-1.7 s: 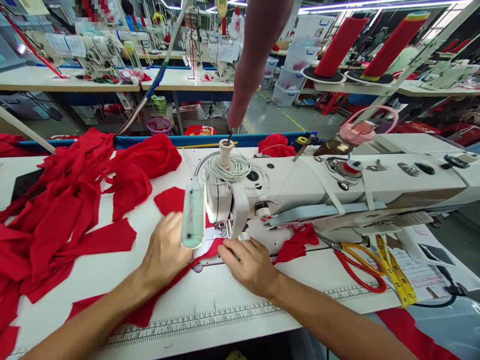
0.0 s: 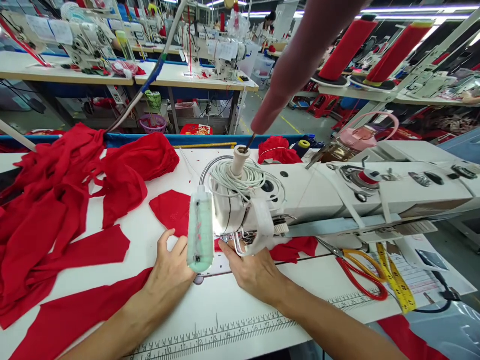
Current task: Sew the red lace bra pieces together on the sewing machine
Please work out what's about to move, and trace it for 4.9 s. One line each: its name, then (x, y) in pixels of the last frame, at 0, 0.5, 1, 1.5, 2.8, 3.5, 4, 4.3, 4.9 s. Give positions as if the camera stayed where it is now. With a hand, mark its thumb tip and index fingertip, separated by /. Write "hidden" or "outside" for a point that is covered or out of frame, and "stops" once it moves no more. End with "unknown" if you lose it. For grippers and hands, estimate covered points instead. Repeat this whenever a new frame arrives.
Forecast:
left hand: (187, 253)/(198, 259) (184, 252)/(198, 256) (189, 250)/(203, 254) (193, 256)/(196, 264) (195, 263)/(213, 257) (205, 263)/(214, 258) (201, 263)/(216, 253) (201, 265)/(216, 250) (200, 263)/(210, 260)
right hand: (237, 254)/(221, 240) (238, 254)/(221, 243) (236, 250)/(222, 242) (243, 253)/(222, 240) (245, 257)/(221, 240) (234, 252)/(224, 247) (226, 261)/(221, 244) (229, 255)/(223, 247) (230, 252)/(222, 245)

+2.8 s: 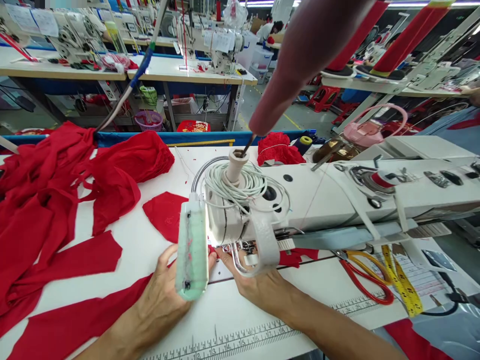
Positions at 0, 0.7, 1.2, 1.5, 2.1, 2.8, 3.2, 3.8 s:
left hand: (192, 271)/(211, 264) (202, 271)/(212, 265) (198, 271)/(213, 259) stops
right hand: (244, 263)/(219, 245) (233, 258)/(222, 253) (224, 269)/(219, 251) (228, 262)/(221, 252) (229, 259)/(220, 251) (231, 261)/(217, 254) (228, 261)/(221, 255) (231, 259)/(222, 249)

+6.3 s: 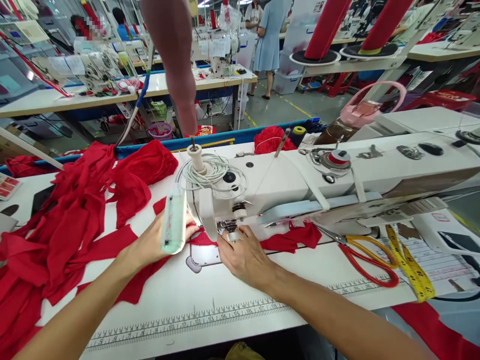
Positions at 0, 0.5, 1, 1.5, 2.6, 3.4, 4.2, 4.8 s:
long red fabric piece with narrow middle: (204, 239) (210, 243) (215, 240) (213, 241) (213, 239) (213, 241) (216, 244) (215, 240)
small red fabric panel: (160, 208) (189, 227) (186, 228) (185, 224) (181, 230) stops
left hand: (196, 228)/(191, 236) (198, 243)/(204, 247) (199, 243)/(200, 246) (200, 244)/(211, 246) (200, 235)/(199, 247) (199, 245)/(213, 239) (203, 246)/(214, 243) (199, 249)/(213, 242)

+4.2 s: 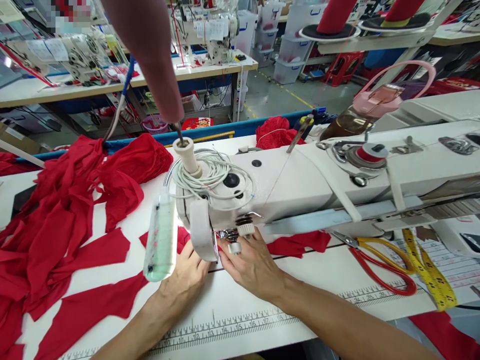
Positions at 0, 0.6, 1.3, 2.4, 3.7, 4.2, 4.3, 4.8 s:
long red fabric piece with narrow middle: (215, 250) (214, 245) (213, 246) (215, 240) (217, 244) (212, 244) stops
small red fabric panel: (181, 238) (176, 238) (153, 241) hidden (154, 226) (152, 230) (154, 231) (153, 237)
left hand: (200, 254)/(213, 249) (196, 256)/(212, 248) (192, 262)/(214, 246) unknown
right hand: (224, 248)/(219, 243) (223, 248)/(221, 245) (225, 251)/(230, 259) (250, 250)/(241, 246) (282, 233)/(261, 225) (233, 264)/(215, 262) (227, 270)/(211, 266) (230, 271)/(213, 269)

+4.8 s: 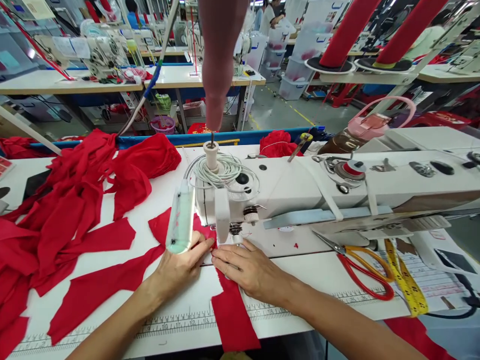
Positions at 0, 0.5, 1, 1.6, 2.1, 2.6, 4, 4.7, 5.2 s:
long red fabric piece with narrow middle: (213, 241) (214, 245) (214, 247) (216, 251) (216, 253) (214, 251) (210, 262) (217, 260) (216, 256)
small red fabric panel: (161, 226) (161, 225) (161, 224) (190, 226) (192, 228) (194, 228) stops
left hand: (198, 246)/(213, 242) (195, 249)/(214, 241) (193, 249)/(213, 239) (191, 244)/(198, 247) (205, 253)/(213, 248) (205, 259)/(217, 250) (203, 239)/(212, 238) (194, 249)/(210, 246) (203, 252)/(213, 248)
right hand: (229, 264)/(213, 261) (234, 264)/(213, 261) (236, 260)/(214, 256) (234, 264)/(216, 268) (234, 267)/(217, 270) (236, 265)/(218, 271) (236, 257)/(216, 256) (236, 272)/(217, 264) (237, 270)/(217, 264)

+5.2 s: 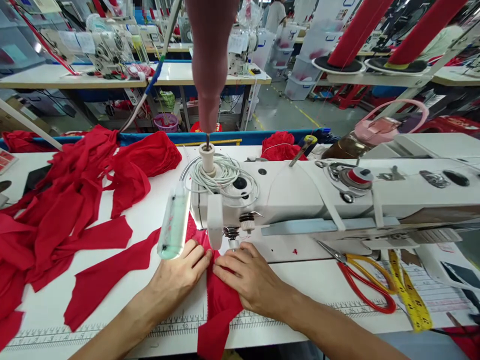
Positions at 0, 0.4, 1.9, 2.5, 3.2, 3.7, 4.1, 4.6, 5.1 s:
long red fabric piece with narrow middle: (212, 258) (208, 262) (205, 253) (204, 242) (199, 237) (195, 231) (193, 228) (192, 229) (198, 233)
left hand: (199, 254)/(210, 250) (194, 246)/(208, 241) (199, 252)/(213, 248) (197, 253)/(214, 248) (196, 255)/(215, 250) (198, 243)/(210, 239) (201, 246)/(212, 245) (200, 253)/(215, 246) (190, 256)/(211, 243)
right hand: (233, 274)/(213, 267) (231, 270)/(209, 257) (230, 276)/(203, 266) (230, 275)/(203, 267) (227, 276)/(208, 271) (228, 265)/(212, 254) (223, 261)/(213, 251) (230, 252)/(222, 255) (225, 254)/(221, 251)

